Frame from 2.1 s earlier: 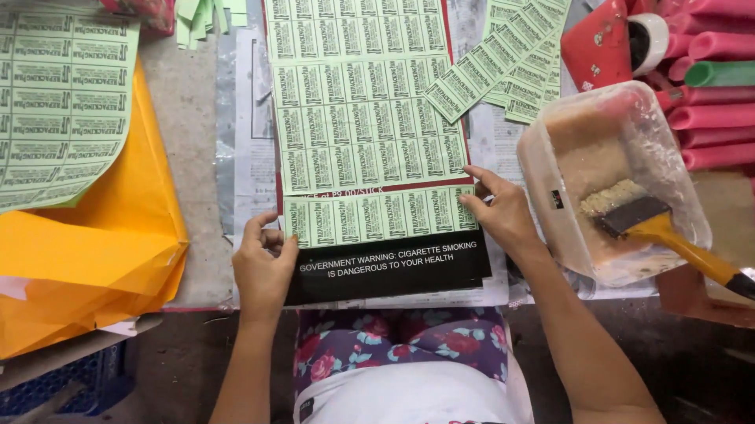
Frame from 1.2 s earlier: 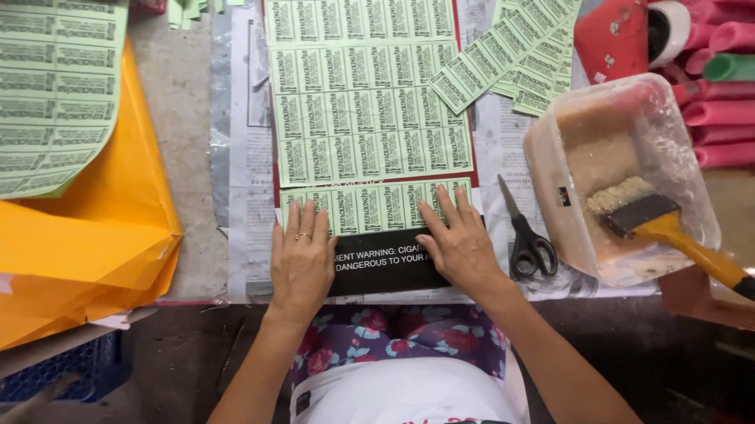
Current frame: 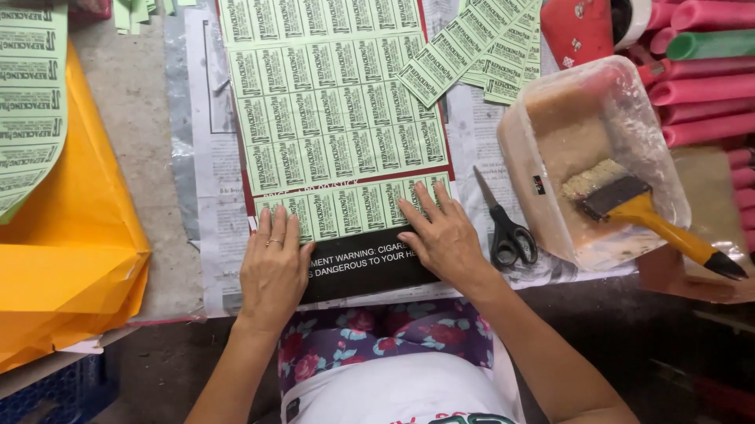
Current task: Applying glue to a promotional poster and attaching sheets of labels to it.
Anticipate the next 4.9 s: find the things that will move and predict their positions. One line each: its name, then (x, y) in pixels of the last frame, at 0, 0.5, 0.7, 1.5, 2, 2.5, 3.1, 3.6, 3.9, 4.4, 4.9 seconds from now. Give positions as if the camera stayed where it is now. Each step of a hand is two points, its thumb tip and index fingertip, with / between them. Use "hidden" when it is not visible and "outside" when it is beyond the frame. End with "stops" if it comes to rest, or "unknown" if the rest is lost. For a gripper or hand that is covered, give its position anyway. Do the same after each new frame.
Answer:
green label strip: (467, 39) (467, 39) (467, 39) (467, 39) (467, 39) (467, 39) (467, 39) (467, 39) (487, 26) (449, 73) (412, 167)
left hand: (315, 244)/(295, 219) (321, 243)/(298, 218) (320, 243)/(297, 218) (316, 240)/(295, 217) (313, 242)/(291, 216) (310, 242)/(289, 216) (298, 237)/(283, 221) (408, 94)/(401, 74) (432, 87)/(411, 60) (435, 127)/(424, 125) (347, 127)/(336, 117)
right hand: (398, 234)/(398, 202) (402, 230)/(401, 199) (403, 229)/(402, 199) (401, 231)/(401, 200) (395, 232)/(400, 199) (394, 232)/(399, 198) (411, 227)/(412, 197) (427, 219)/(430, 202) (428, 224)/(430, 203) (451, 146)/(445, 140) (496, 227)/(495, 206)

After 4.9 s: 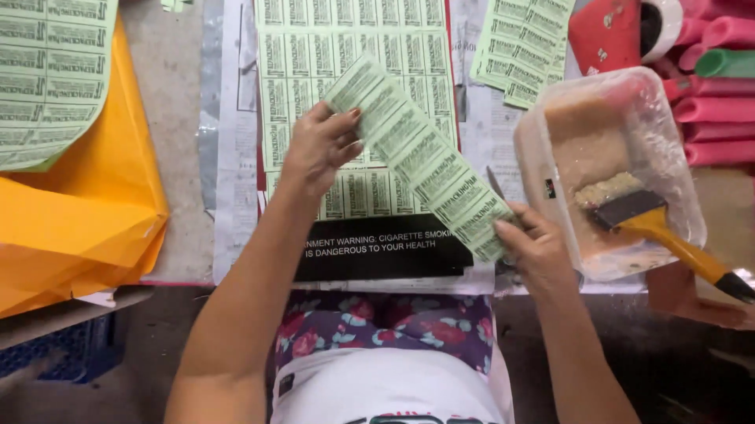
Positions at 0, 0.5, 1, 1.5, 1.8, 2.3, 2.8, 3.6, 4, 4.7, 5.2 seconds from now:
green label strip: (420, 159) (360, 244) (365, 246) stops
left hand: (361, 114)/(352, 105) (254, 263)/(250, 259) (261, 261)/(259, 261) (271, 260)/(255, 246) (301, 268)/(301, 244) (314, 273)/(307, 248) (312, 274)/(305, 248) (319, 264)/(318, 236) (322, 267)/(319, 241) (305, 267)/(295, 246) (252, 305)/(253, 289)
right hand: (499, 228)/(500, 206) (448, 229)/(455, 195) (446, 235)/(454, 202) (454, 229)/(465, 201) (430, 263)/(425, 238) (431, 264)/(430, 238) (428, 264)/(427, 238) (429, 258)/(428, 235) (429, 256)/(426, 234) (418, 253)/(415, 237) (310, 285)/(306, 259)

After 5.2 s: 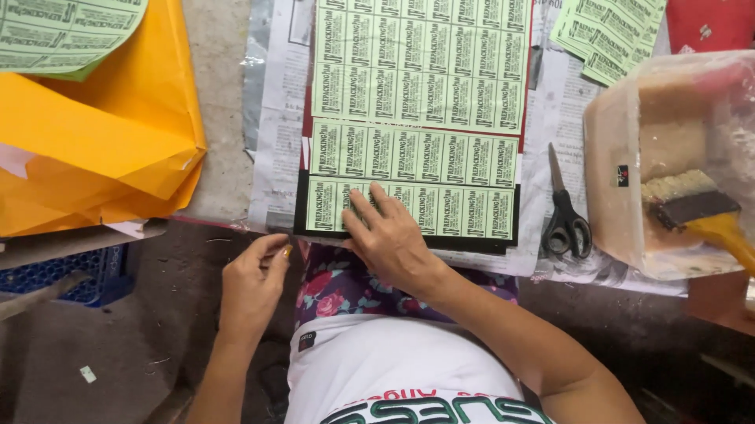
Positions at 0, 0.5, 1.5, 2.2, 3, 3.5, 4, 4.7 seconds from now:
poster covered with green label sheets: (420, 75) (420, 75) (420, 58) (420, 36) hidden hidden hidden hidden
yellow-handled paintbrush: (711, 225) (711, 225) (711, 225) (711, 225) (711, 225) (711, 225) (711, 225) (754, 230)
left hand: (283, 253)/(285, 236) (290, 244)/(294, 225) (299, 197)/(300, 179) (322, 40)/(352, 48) unknown
right hand: (345, 240)/(345, 212) (331, 244)/(339, 211) (361, 223)/(357, 184) (411, 290)/(401, 266) (332, 288)/(310, 219) (511, 230)/(503, 188) (738, 294)/outside outside

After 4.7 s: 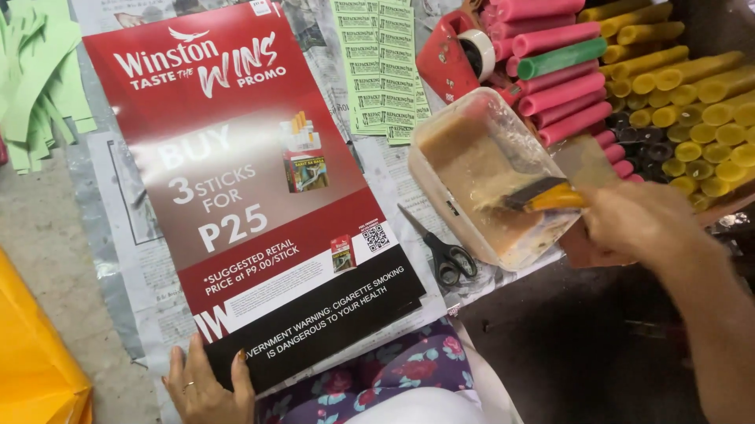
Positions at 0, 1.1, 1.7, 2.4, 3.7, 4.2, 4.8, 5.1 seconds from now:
yellow-handled paintbrush: (552, 197) (586, 173) (580, 158) (401, 93) (181, 118) (139, 71) (161, 143) (193, 98)
left hand: (238, 351)/(194, 339) (234, 307)/(203, 280) (234, 309)/(206, 279) (226, 321)/(225, 277) stops
right hand: (595, 218)/(570, 196) (625, 199)/(620, 180) (618, 185)/(604, 169) (444, 126)/(428, 106) (191, 121)/(209, 126) (155, 83)/(164, 89) (155, 140)/(184, 159) (198, 123)/(213, 117)

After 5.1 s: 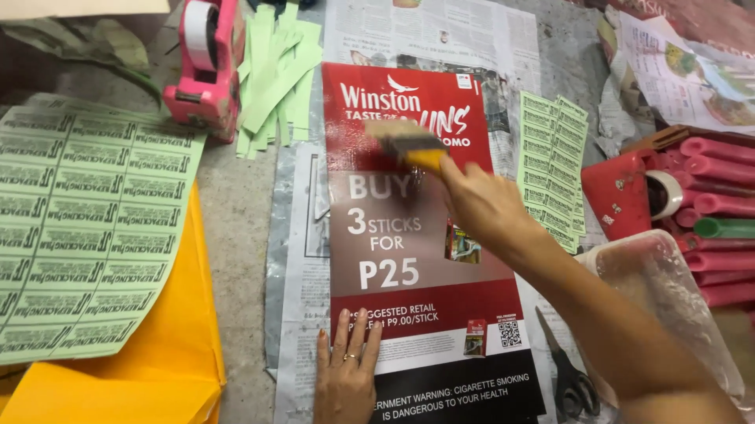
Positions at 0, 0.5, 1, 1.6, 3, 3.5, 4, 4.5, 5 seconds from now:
yellow-handled paintbrush: (422, 153) (420, 133) (468, 136) (469, 145) (430, 196) (409, 285) (411, 337) (485, 317) (458, 291)
left hand: (356, 359)/(378, 322) (362, 353)/(380, 319) (369, 348)/(382, 320) (357, 350)/(380, 321) outside/(365, 401) outside/(362, 396) outside/(363, 410) outside/(378, 423) outside/(375, 419)
right hand: (438, 183)/(443, 179) (435, 151)/(434, 157) (486, 148)/(471, 153) (491, 165)/(485, 158) (456, 226)/(447, 205) (444, 306)/(427, 287) (458, 355)/(433, 336) (537, 353)/(505, 315) (494, 323)/(476, 291)

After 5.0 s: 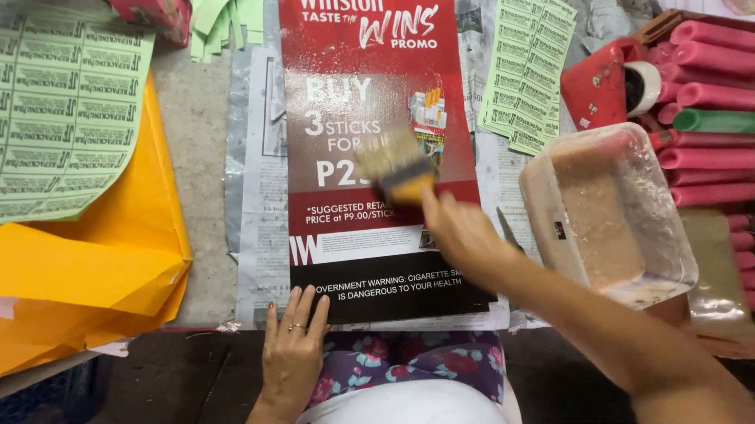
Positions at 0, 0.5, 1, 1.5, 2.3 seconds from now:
yellow-handled paintbrush: (410, 185) (437, 257) (419, 127) (374, 250) (440, 278)
left hand: (325, 321)/(327, 296) (314, 330)/(315, 317) (300, 330)/(311, 320) stops
right hand: (444, 213)/(428, 185) (476, 281)/(461, 260) (433, 150)/(441, 163) (403, 270)/(409, 264) (471, 291)/(470, 279)

